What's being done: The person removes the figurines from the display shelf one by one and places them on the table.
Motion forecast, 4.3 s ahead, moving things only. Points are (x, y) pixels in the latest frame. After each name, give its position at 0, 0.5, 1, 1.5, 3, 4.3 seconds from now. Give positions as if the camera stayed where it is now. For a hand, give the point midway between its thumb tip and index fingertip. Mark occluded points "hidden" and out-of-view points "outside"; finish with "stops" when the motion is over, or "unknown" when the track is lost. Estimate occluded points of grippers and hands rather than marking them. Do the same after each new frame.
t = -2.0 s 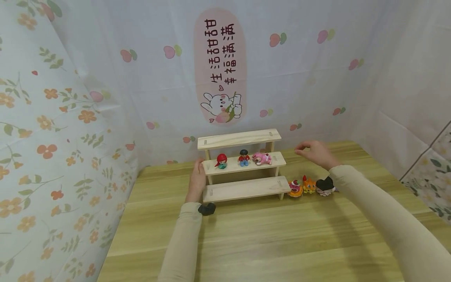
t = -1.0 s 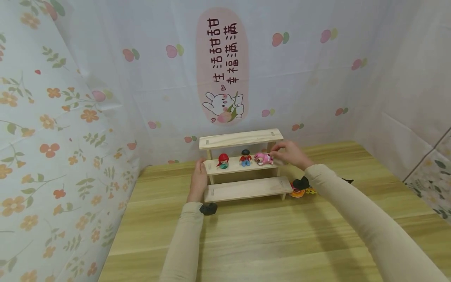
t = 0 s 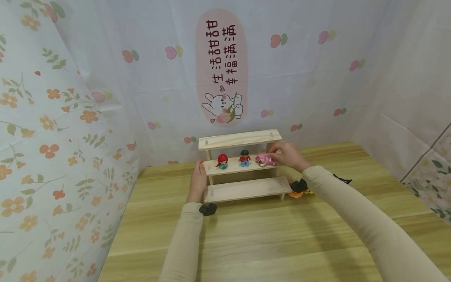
pink animal figurine: (266, 159) (275, 159) (292, 160) (310, 170) (293, 206) (292, 204)
right hand: (272, 156) (283, 156) (301, 157) (318, 167) (302, 203) (285, 178)

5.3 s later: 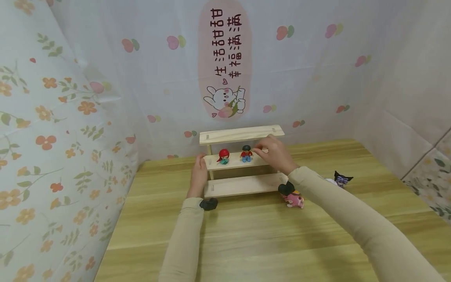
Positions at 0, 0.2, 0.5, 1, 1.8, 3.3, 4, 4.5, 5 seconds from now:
boy figurine with dark cap, red top and blue trousers: (246, 154) (246, 154) (245, 154) (247, 154) (260, 160) (278, 192) (278, 199) stops
right hand: (256, 151) (252, 147) (247, 148) (248, 148) (262, 155) (281, 188) (281, 194) (280, 192) (266, 182)

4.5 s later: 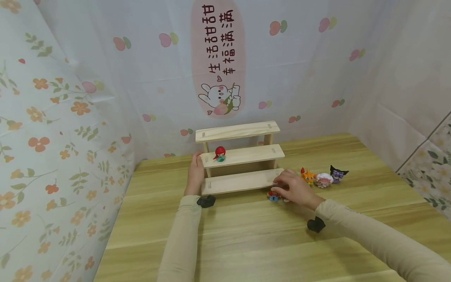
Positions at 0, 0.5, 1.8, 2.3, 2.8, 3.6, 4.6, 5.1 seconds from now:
red-haired mermaid figurine: (220, 154) (220, 154) (220, 154) (220, 154) (220, 154) (228, 155) (247, 167) (256, 180)
right hand: (275, 188) (262, 178) (233, 152) (222, 148) (220, 151) (228, 153) (248, 167) (256, 179)

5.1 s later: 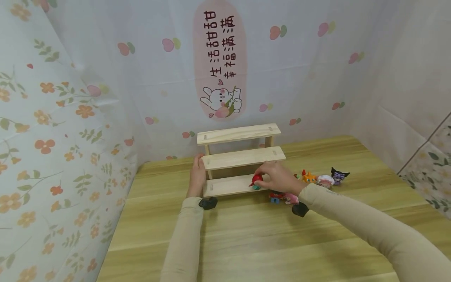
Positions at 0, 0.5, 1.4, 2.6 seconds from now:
red-haired mermaid figurine: (256, 182) (261, 190) (260, 199) (261, 201)
right hand: (257, 181) (261, 190) (260, 199) (264, 195)

